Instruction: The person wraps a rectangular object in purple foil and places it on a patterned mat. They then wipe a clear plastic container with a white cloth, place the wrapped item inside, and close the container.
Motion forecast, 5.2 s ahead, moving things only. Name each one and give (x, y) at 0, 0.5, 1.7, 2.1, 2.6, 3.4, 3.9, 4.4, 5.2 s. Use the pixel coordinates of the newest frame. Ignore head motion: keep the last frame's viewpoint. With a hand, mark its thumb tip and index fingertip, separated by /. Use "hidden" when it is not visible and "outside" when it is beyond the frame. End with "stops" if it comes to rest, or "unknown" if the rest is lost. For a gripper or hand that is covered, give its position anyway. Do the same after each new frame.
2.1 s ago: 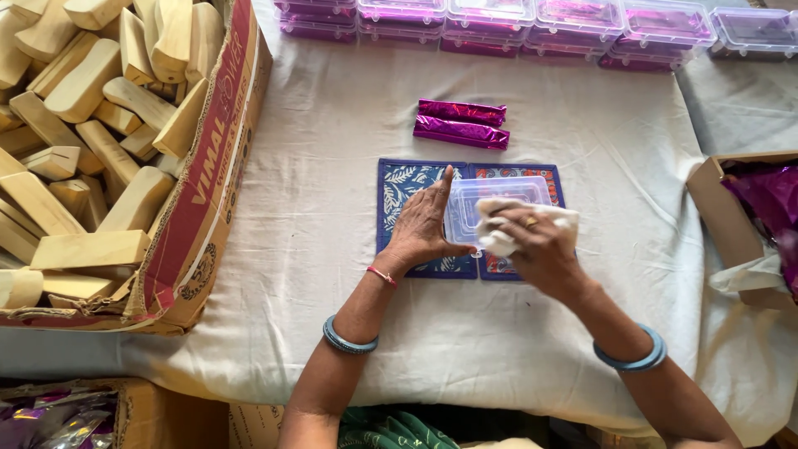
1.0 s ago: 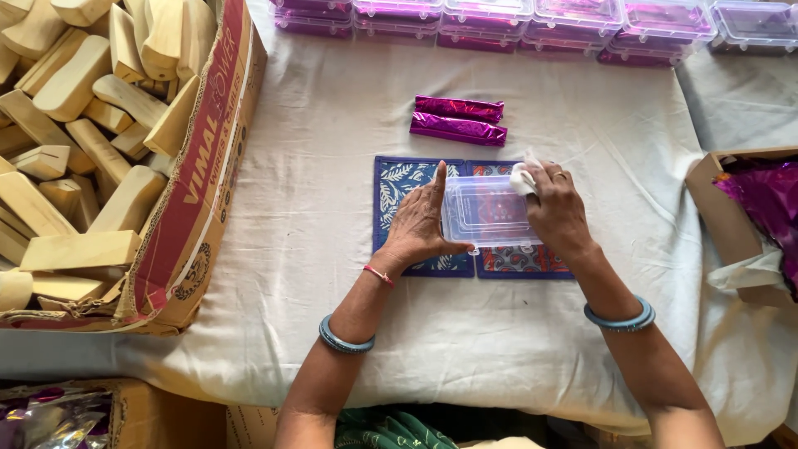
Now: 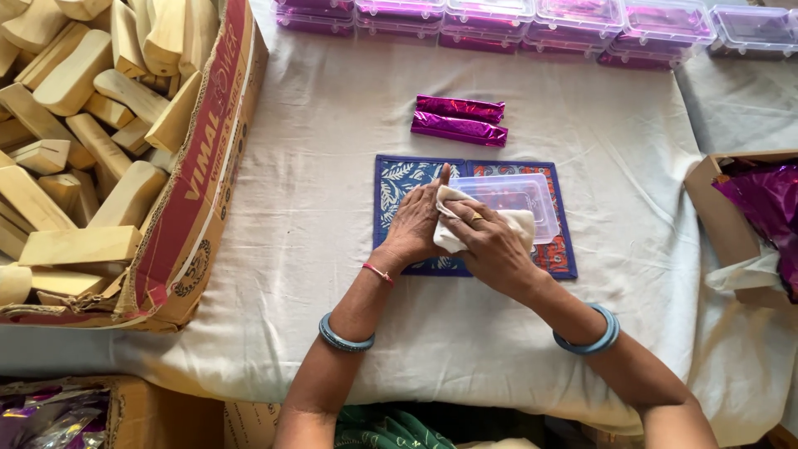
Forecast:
clear plastic hinged container: (501, 210) (496, 212) (498, 209) (495, 190) (503, 181) (482, 206) (484, 207) stops
white cloth: (480, 222) (525, 187) (578, 220) (582, 187) (561, 194) (570, 222) (495, 185) (461, 229) (464, 191)
left hand: (460, 257)/(441, 166) (467, 261)/(448, 168) (466, 260)/(451, 169) (451, 203)/(436, 163) (449, 197)/(453, 200) (438, 185)/(426, 178) (466, 249)/(433, 166) (457, 248)/(427, 156) (454, 248)/(428, 153)
right hand: (463, 245)/(443, 211) (513, 199)/(510, 179) (548, 200)/(556, 209) (588, 157)/(577, 163) (529, 197)/(563, 150) (544, 207)/(553, 215) (485, 204)/(492, 169) (470, 246)/(451, 211) (447, 212)/(435, 180)

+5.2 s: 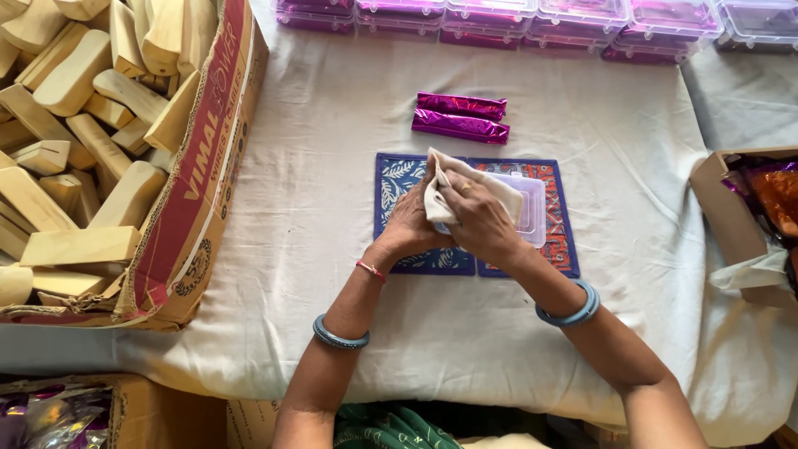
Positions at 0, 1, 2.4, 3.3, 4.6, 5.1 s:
clear plastic hinged container: (494, 207) (496, 209) (475, 208) (464, 196) (473, 212) (475, 201)
white cloth: (468, 190) (476, 191) (531, 239) (516, 226) (473, 163) (433, 235)
left hand: (457, 247)/(431, 151) (465, 247)/(440, 159) (467, 201)/(450, 163) (427, 178)/(428, 160) (413, 175)/(437, 156) (407, 176)/(439, 154)
right hand: (450, 211)/(439, 179) (463, 205)/(455, 174) (514, 225)/(513, 220) (517, 243)/(514, 200) (473, 177)/(471, 140) (437, 225)/(430, 201)

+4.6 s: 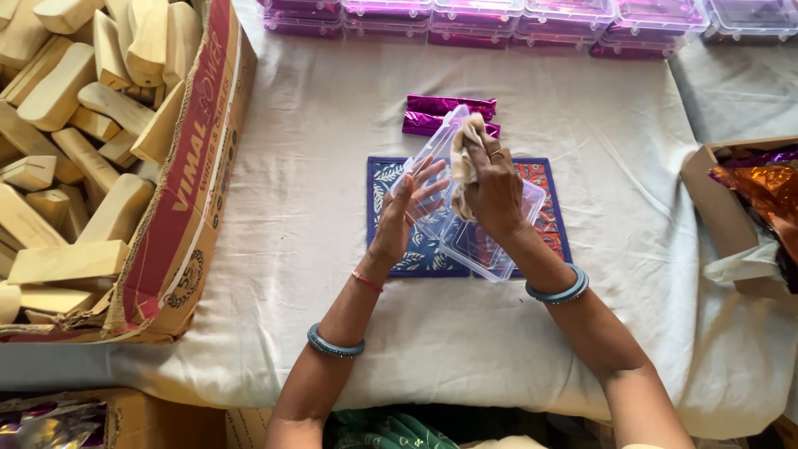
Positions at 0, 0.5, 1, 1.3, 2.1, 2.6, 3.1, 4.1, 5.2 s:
clear plastic hinged container: (468, 212) (469, 201) (473, 205) (472, 203) (452, 202) (447, 197) (432, 174) (445, 171) (425, 174)
white cloth: (466, 162) (428, 235) (427, 202) (429, 236) (464, 163) (479, 189) (425, 216) (431, 239) (443, 203)
left hand: (405, 177)/(430, 157) (399, 178)/(431, 155) (400, 178)/(438, 159) (399, 177)/(432, 158) (423, 186)/(433, 160) (424, 188)/(432, 191) (394, 169)/(413, 162) (419, 183)/(429, 177) (404, 181)/(417, 185)
right hand: (467, 177)/(463, 139) (432, 226)/(425, 202) (428, 223)/(420, 183) (436, 239)/(410, 219) (461, 185)/(458, 137) (472, 180)/(476, 160) (427, 232)/(408, 201) (425, 241)/(437, 225) (446, 215)/(438, 177)

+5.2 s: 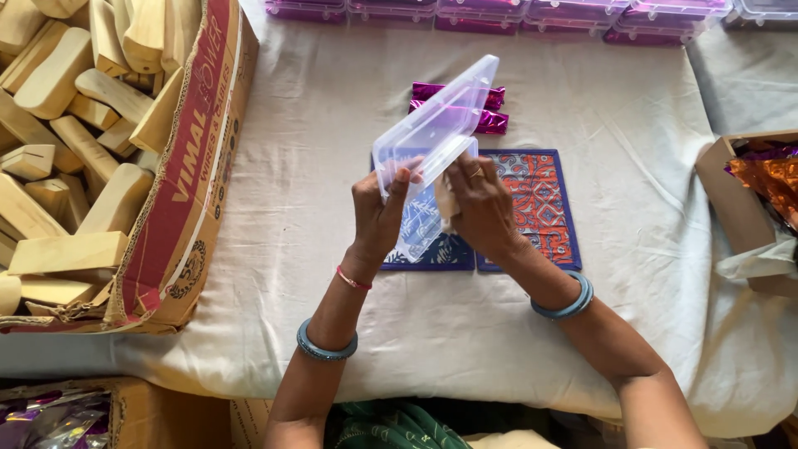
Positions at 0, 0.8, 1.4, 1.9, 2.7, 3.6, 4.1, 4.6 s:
clear plastic hinged container: (431, 165) (431, 156) (390, 155) (418, 156) (425, 154) (439, 171) (445, 158) (377, 140)
white cloth: (449, 195) (413, 254) (468, 161) (412, 210) (419, 219) (460, 184) (428, 242) (497, 156)
left hand: (409, 172)/(423, 176) (398, 168)/(411, 161) (352, 151)/(374, 147) (377, 159)/(399, 161) (392, 166)/(406, 165) (422, 176)/(430, 169) (435, 179)/(425, 159) (344, 152)/(350, 139)
right hand: (452, 207)/(444, 168) (412, 256)/(402, 236) (459, 168)/(473, 143) (424, 225)/(408, 189) (416, 236)/(426, 205) (449, 194)/(449, 167) (426, 234)/(424, 204) (494, 164)/(501, 148)

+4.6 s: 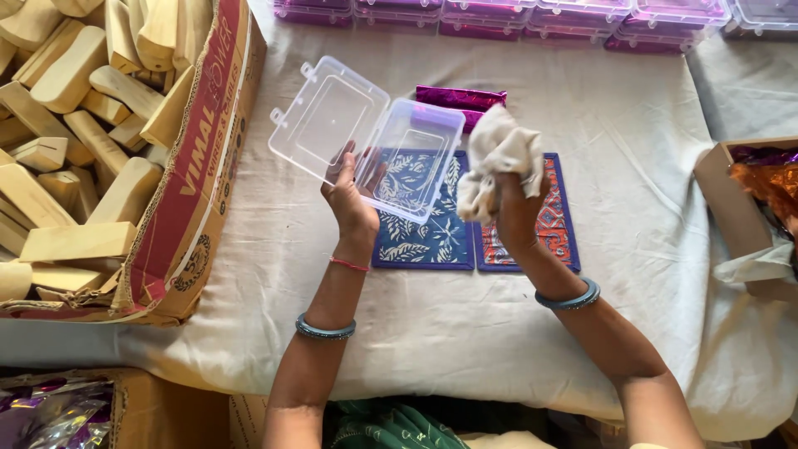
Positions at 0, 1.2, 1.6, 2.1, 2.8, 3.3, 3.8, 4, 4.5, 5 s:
clear plastic hinged container: (380, 143) (428, 162) (439, 161) (456, 165) (392, 125) (406, 122) (430, 132) (449, 146) (479, 211) (467, 217)
white cloth: (499, 160) (534, 155) (524, 154) (453, 203) (451, 206) (450, 212) (479, 192) (499, 176) (584, 125) (493, 188)
left hand: (348, 155)/(354, 142) (400, 168)/(413, 154) (405, 167)/(415, 152) (423, 174)/(431, 162) (388, 165)/(373, 139) (397, 165)/(384, 138) (399, 167)/(408, 154) (412, 172)/(427, 170) (439, 206)/(447, 173) (439, 204)/(423, 168)
right hand: (496, 167)/(503, 152) (540, 154)/(541, 139) (528, 158)/(508, 141) (468, 188)/(454, 172) (451, 202)/(458, 187) (451, 204)/(455, 191) (469, 192)/(490, 160) (486, 177)/(514, 147) (603, 110)/(616, 96) (488, 208)/(491, 174)

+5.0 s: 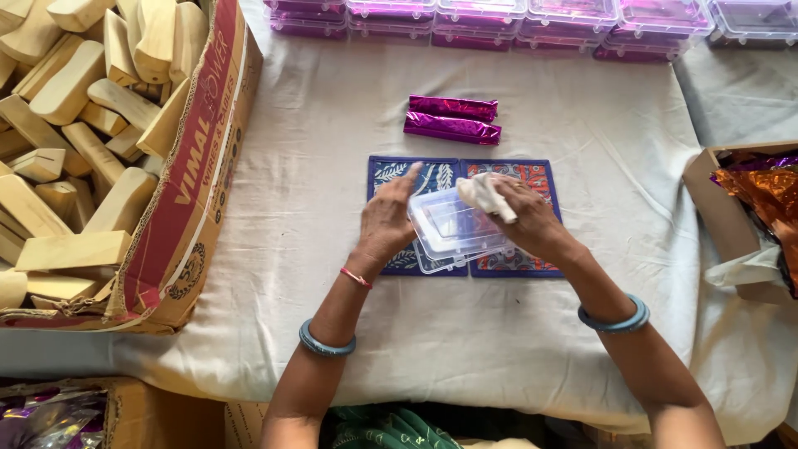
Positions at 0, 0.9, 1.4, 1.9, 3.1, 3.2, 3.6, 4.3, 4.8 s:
clear plastic hinged container: (461, 226) (479, 217) (467, 236) (461, 211) (434, 180) (431, 176) (451, 185) (428, 171) (446, 164)
white cloth: (486, 196) (523, 175) (488, 202) (526, 213) (511, 213) (511, 211) (522, 209) (481, 226) (458, 234)
left hand: (433, 213)/(416, 177) (450, 209)/(447, 173) (462, 219)/(440, 168) (431, 197)/(418, 159) (383, 168)/(400, 173) (382, 170)/(398, 172) (412, 183)/(419, 172) (385, 178)/(402, 170) (417, 183)/(433, 182)
right hand: (482, 216)/(485, 182) (514, 176)/(520, 161) (473, 208)/(479, 178) (523, 178)/(512, 175) (512, 197)/(507, 181) (506, 201)/(510, 181) (524, 182)/(525, 177) (470, 226)/(475, 203) (445, 255)/(422, 237)

